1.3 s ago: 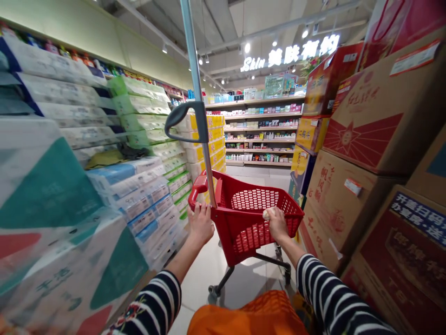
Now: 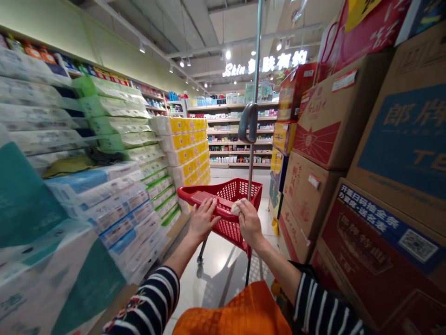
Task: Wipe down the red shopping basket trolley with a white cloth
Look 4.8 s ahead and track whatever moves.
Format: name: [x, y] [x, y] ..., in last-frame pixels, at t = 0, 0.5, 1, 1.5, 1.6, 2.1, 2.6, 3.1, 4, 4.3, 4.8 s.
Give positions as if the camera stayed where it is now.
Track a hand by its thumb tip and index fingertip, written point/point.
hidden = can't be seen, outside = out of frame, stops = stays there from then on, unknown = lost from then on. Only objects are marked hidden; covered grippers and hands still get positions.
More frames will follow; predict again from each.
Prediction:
red shopping basket trolley: [230, 210] [232, 212] [237, 212] [237, 210] [237, 212] [232, 215] [229, 226] [231, 236] stops
white cloth: [237, 207] [252, 204] [258, 205] [246, 201] [247, 201] [244, 200] [243, 204] [238, 210] [246, 216] [234, 215] [224, 216]
left hand: [216, 214]/[216, 201] [216, 216]/[213, 200] [217, 221]/[218, 201] [222, 222]/[223, 204] [222, 222]/[222, 204] [208, 224]/[211, 204] [204, 230]/[205, 209] [242, 211]/[238, 199] [244, 222]/[244, 206] [234, 220]/[233, 205] [223, 224]/[222, 208]
right hand: [240, 212]/[233, 203] [254, 209]/[248, 199] [261, 214]/[254, 204] [250, 208]/[243, 200] [248, 207]/[241, 198] [247, 206]/[241, 197] [245, 209]/[237, 200] unknown

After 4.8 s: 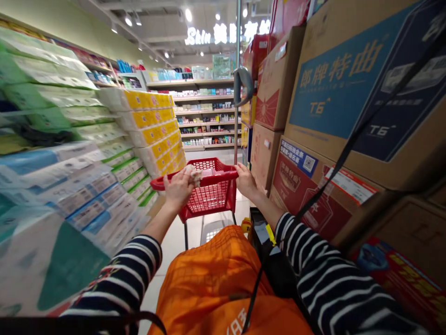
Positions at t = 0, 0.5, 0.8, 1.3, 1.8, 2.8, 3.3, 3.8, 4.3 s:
white cloth: [194, 175] [219, 175] [182, 180] [189, 179] [209, 176] [197, 175] [211, 173] [193, 177] [207, 176]
left hand: [194, 181]/[192, 169] [217, 181]/[220, 170] [181, 185]/[182, 174] [185, 186]/[188, 173] [204, 182]/[207, 169] [193, 180]/[197, 167] [210, 180]/[214, 166] [189, 189]/[185, 174] [188, 186]/[186, 175]
right hand: [239, 176]/[233, 166] [231, 181]/[226, 170] [233, 181]/[227, 169] [223, 186]/[216, 175] [222, 184]/[216, 172] [226, 183]/[220, 168] [218, 183]/[211, 169] [201, 181]/[196, 174] [213, 180]/[210, 172]

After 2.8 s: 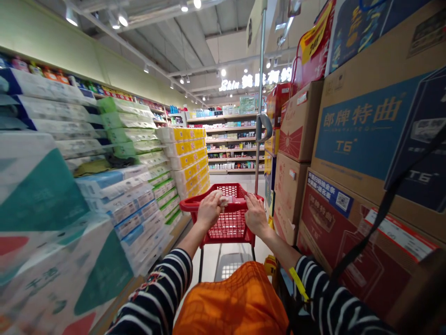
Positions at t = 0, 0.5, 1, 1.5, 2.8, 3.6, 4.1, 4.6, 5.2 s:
white cloth: [222, 201] [235, 200] [219, 202] [232, 203] [245, 201] [250, 201] [241, 201] [248, 200] [243, 200]
left hand: [219, 205]/[223, 193] [234, 207]/[238, 194] [214, 213]/[211, 198] [213, 211]/[212, 199] [216, 210]/[214, 199] [222, 210]/[218, 198] [210, 209]/[206, 201] [216, 211]/[211, 204] [207, 211]/[205, 204]
right hand: [249, 211]/[244, 196] [241, 210]/[236, 196] [226, 207]/[221, 200] [237, 207]/[234, 199] [247, 205]/[242, 197] [248, 206]/[246, 198] [242, 207]/[239, 199] [247, 204]/[243, 198] [244, 204]/[240, 199]

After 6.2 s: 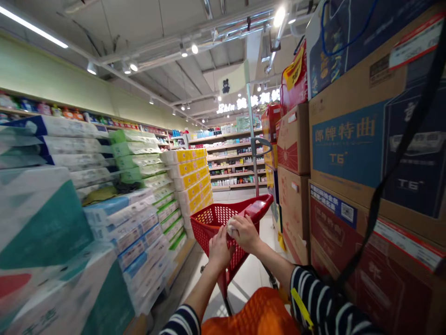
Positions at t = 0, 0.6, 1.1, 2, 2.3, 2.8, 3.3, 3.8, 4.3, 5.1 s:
red shopping basket trolley: [226, 231] [222, 242] [221, 242] [222, 244] [221, 244] [226, 242] stops
white cloth: [232, 226] [247, 226] [246, 225] [264, 215] [239, 225] [252, 228] [242, 228] [214, 239] [190, 245] [230, 237]
left hand: [231, 245]/[226, 227] [239, 245]/[236, 226] [233, 249]/[233, 229] [235, 253]/[238, 232] [239, 235]/[239, 221] [249, 229]/[248, 222] [240, 235]/[240, 224] [212, 244]/[212, 234] [190, 247]/[190, 240] [227, 237]/[227, 229]
right hand: [235, 229]/[228, 226] [246, 226]/[244, 223] [245, 227]/[243, 224] [264, 218]/[260, 212] [242, 234]/[239, 222] [263, 226]/[256, 214] [251, 236]/[245, 225] [244, 240]/[238, 229] [243, 242]/[237, 231] [258, 228]/[252, 220]

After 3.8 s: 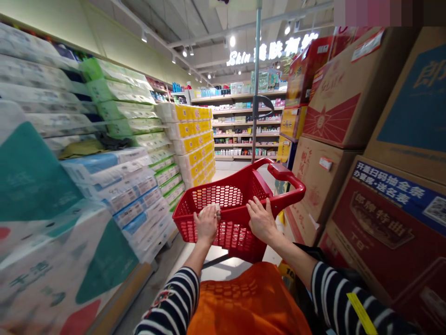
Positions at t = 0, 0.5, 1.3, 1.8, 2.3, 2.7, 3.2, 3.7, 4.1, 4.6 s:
white cloth: [216, 211] [189, 213] [235, 212] [259, 204] [252, 205] [240, 207] [246, 205] [221, 214] [178, 215] [189, 239]
left hand: [214, 216]/[214, 206] [190, 216]/[189, 208] [232, 212]/[233, 202] [255, 207]/[255, 196] [249, 207]/[249, 197] [238, 210]/[239, 200] [240, 211]/[244, 201] [217, 215]/[220, 206] [180, 220]/[180, 212] [187, 241]/[189, 237]
right hand: [252, 218]/[246, 204] [251, 219]/[244, 206] [272, 207]/[265, 197] [278, 206]/[271, 195] [280, 206]/[273, 193] [283, 207]/[276, 193] [278, 207]/[269, 193] [266, 210]/[257, 198] [246, 216]/[238, 205] unknown

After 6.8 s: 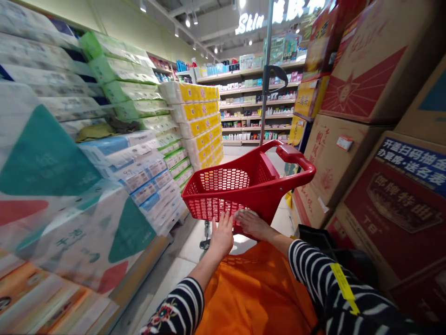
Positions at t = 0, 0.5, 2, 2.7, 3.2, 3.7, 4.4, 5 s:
white cloth: [238, 217] [247, 216] [219, 199] [204, 217] [196, 211] [208, 193] [283, 169] [277, 175]
left hand: [230, 232]/[233, 215] [240, 233]/[243, 216] [212, 228]/[211, 209] [196, 235]/[196, 217] [188, 236]/[187, 219] [205, 223]/[205, 206] [226, 207]/[225, 190] [225, 209]/[228, 193]
right hand: [242, 225]/[234, 217] [252, 225]/[243, 218] [220, 211]/[213, 205] [206, 224]/[200, 219] [196, 221]/[191, 216] [205, 206]/[201, 200] [281, 175]/[274, 169] [283, 183]/[271, 176]

